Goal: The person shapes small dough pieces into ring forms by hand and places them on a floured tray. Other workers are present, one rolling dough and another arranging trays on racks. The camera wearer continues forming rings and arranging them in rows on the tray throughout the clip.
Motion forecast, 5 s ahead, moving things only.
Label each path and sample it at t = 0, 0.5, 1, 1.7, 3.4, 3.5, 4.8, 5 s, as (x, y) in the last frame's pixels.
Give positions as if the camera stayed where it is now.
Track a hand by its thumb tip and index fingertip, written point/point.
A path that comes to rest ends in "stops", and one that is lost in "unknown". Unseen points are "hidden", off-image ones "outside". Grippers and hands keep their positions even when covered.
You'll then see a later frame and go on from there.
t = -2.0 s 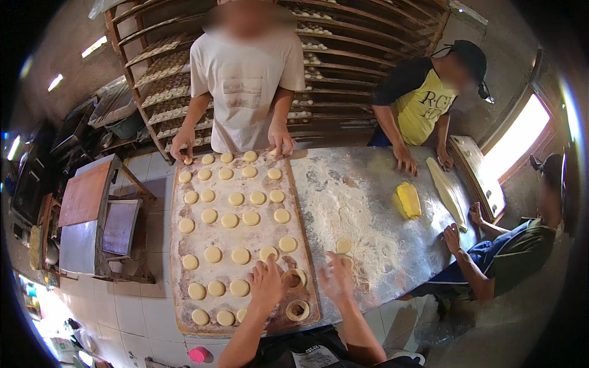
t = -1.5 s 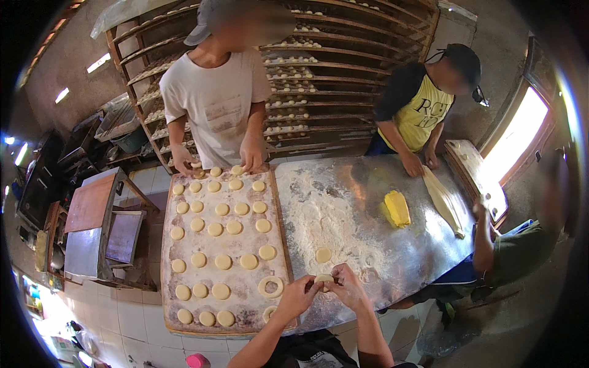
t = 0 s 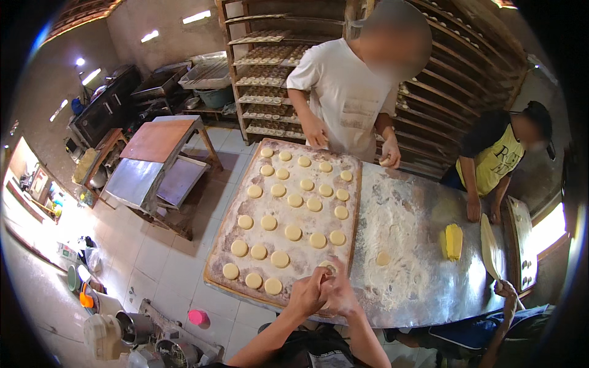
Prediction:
dough piece shaped into a ring: (326, 281) (305, 268) stops
dough piece shaped into a ring: (259, 251) (259, 251) (259, 251) (259, 251) (405, 288) (406, 288) (324, 301) (302, 288)
left hand: (323, 278)/(324, 270) (311, 262)/(309, 256) (310, 242)/(300, 229) (299, 267)/(293, 243) (404, 293)/(402, 284) (403, 293)/(402, 284) (312, 289)/(314, 283) (300, 281)/(302, 270)
right hand: (329, 280)/(333, 260) (312, 267)/(316, 252) (317, 247)/(333, 240) (307, 267)/(320, 243) (399, 292)/(405, 284) (399, 291)/(405, 282) (326, 297)/(319, 275) (306, 285)/(310, 266)

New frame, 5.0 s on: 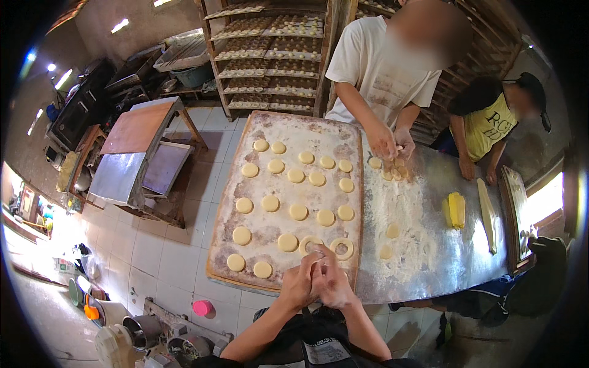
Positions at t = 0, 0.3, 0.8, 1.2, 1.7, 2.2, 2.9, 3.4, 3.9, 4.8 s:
dough piece shaped into a ring: (262, 270) (262, 270) (262, 270) (262, 270) (264, 267) (357, 277) (376, 276) (387, 275) stops
dough piece shaped into a ring: (287, 242) (287, 242) (287, 242) (287, 242) (287, 242) (385, 246) (415, 260) (405, 255) (377, 266) (303, 246)
left hand: (314, 265)/(316, 254) (316, 259)/(315, 248) (298, 249)/(284, 232) (301, 273)/(296, 251) (270, 274)/(259, 262) (354, 282)/(359, 270) (410, 267)/(404, 259) (389, 257)/(397, 242) (371, 259)/(359, 246) (291, 234)/(290, 231)
right hand: (324, 270)/(323, 248) (317, 276)/(316, 248) (329, 255)/(358, 234) (315, 275)/(325, 251) (294, 245)/(296, 231) (383, 248)/(387, 239) (411, 266)/(414, 253) (400, 266)/(396, 245) (386, 253)/(361, 235) (297, 240)/(297, 216)

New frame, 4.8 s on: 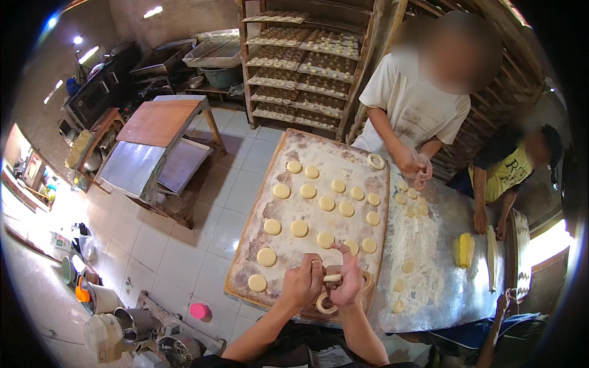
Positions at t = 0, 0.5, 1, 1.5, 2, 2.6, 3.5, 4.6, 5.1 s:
dough piece shaped into a ring: (397, 306) (397, 306) (397, 306) (397, 306) (395, 306) (410, 302) (410, 307) (314, 294) (298, 290)
dough piece shaped into a ring: (332, 277) (322, 258) (306, 259) (306, 259) (307, 268) stops
left hand: (319, 263)/(318, 260) (321, 254)/(315, 245) (303, 267)/(298, 246) (297, 266)/(291, 240) (354, 285)/(352, 270) (407, 308)/(403, 301) (391, 298)/(387, 289) (311, 288)/(309, 285) (292, 290)/(283, 272)
right hand: (323, 269)/(326, 245) (321, 250)/(324, 233) (316, 268)/(318, 254) (312, 264)/(315, 252) (400, 305)/(407, 298) (406, 309)/(414, 295) (413, 299)/(403, 277) (314, 290)/(316, 266) (303, 294)/(318, 266)

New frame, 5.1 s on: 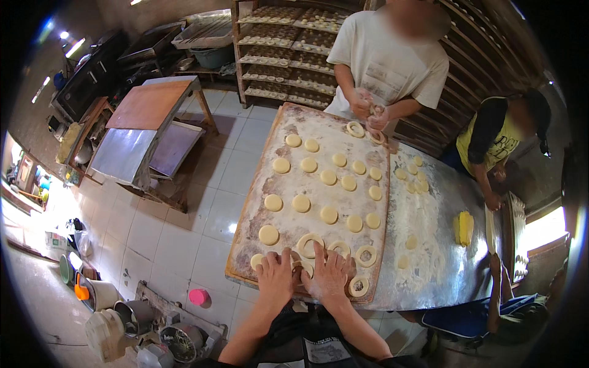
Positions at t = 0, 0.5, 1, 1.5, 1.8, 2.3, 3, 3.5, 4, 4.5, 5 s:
dough piece shaped into a ring: (269, 235) (269, 235) (273, 242) (421, 269) (426, 269) (431, 266) (386, 272) (325, 266) (301, 242) (294, 240) (287, 239)
dough piece shaped into a ring: (258, 261) (258, 261) (266, 264) (410, 278) stops
left hand: (296, 269)/(286, 251) (294, 272)/(279, 252) (278, 268)/(272, 262) (402, 279)/(408, 271) (415, 272)/(413, 265) (417, 268)/(425, 256) (371, 261)/(360, 250) (302, 248)/(301, 237) (286, 234)/(279, 218) (275, 230)/(254, 210) (283, 239)/(266, 212)
right hand: (307, 273)/(322, 243) (307, 274)/(317, 247) (271, 243)/(270, 226) (422, 266)/(429, 262) (417, 274)/(422, 268) (417, 265)/(426, 247) (376, 267)/(369, 241) (352, 238)/(320, 221) (302, 231)/(297, 207) (300, 223)/(310, 203) (286, 236)/(291, 220)

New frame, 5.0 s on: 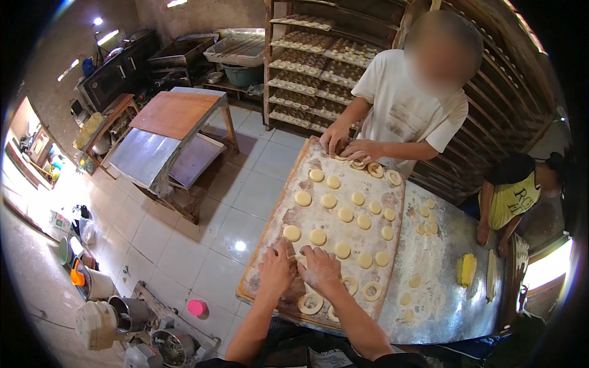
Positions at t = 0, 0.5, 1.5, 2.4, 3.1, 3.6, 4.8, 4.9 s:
dough piece shaped into a ring: (408, 316) (408, 316) (413, 301) (388, 301) (303, 271) (282, 250) (271, 259) (268, 256)
left hand: (295, 267)/(283, 240) (334, 275)/(329, 256) (411, 302)/(417, 289) (391, 297)/(391, 289) (297, 266)/(296, 261) (279, 249)/(277, 244) (264, 263)/(249, 237) (268, 262)/(255, 237)
right hand: (299, 264)/(305, 250) (415, 306)/(418, 297) (414, 294)/(429, 279) (397, 301)/(396, 270) (297, 273)/(299, 249) (280, 251)/(282, 232) (355, 280)/(361, 264) (373, 287)/(379, 274)

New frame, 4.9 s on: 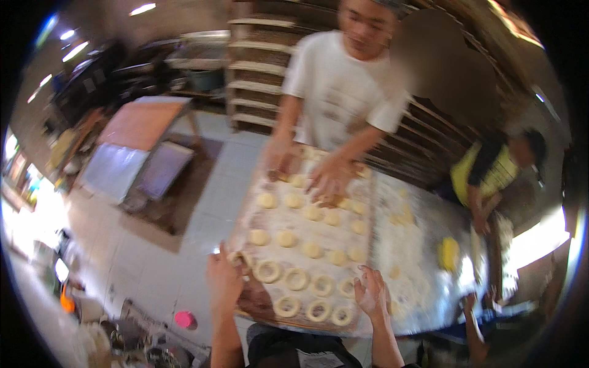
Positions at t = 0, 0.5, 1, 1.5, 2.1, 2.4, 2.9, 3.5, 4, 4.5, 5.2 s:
dough piece shaped into a ring: (396, 308) (388, 302) (407, 310) (407, 307) (371, 322) (321, 314) (280, 301) (261, 294) (288, 305) stops
dough piece shaped into a ring: (395, 272) (395, 272) (395, 272) (395, 272) (395, 272) (395, 272) (395, 272) (395, 272) (395, 272) (391, 282) (404, 291)
left hand: (240, 268)/(224, 244) (374, 304)/(372, 296) (400, 315)/(393, 307) (388, 308)/(390, 292) (348, 309)/(351, 301) (313, 306)/(311, 295) (279, 292)/(275, 283) (258, 294)/(236, 273) (283, 282)/(265, 262) (388, 286)/(384, 279) (404, 304)/(400, 294)
right hand: (351, 283)/(356, 269) (382, 307)/(390, 302) (397, 312)/(403, 303) (406, 308)/(400, 290) (358, 317)/(356, 288) (319, 314)/(316, 288) (279, 295)/(285, 264) (266, 293)/(271, 262) (390, 278)/(392, 276) (394, 284)/(401, 275) (399, 294)/(413, 273)

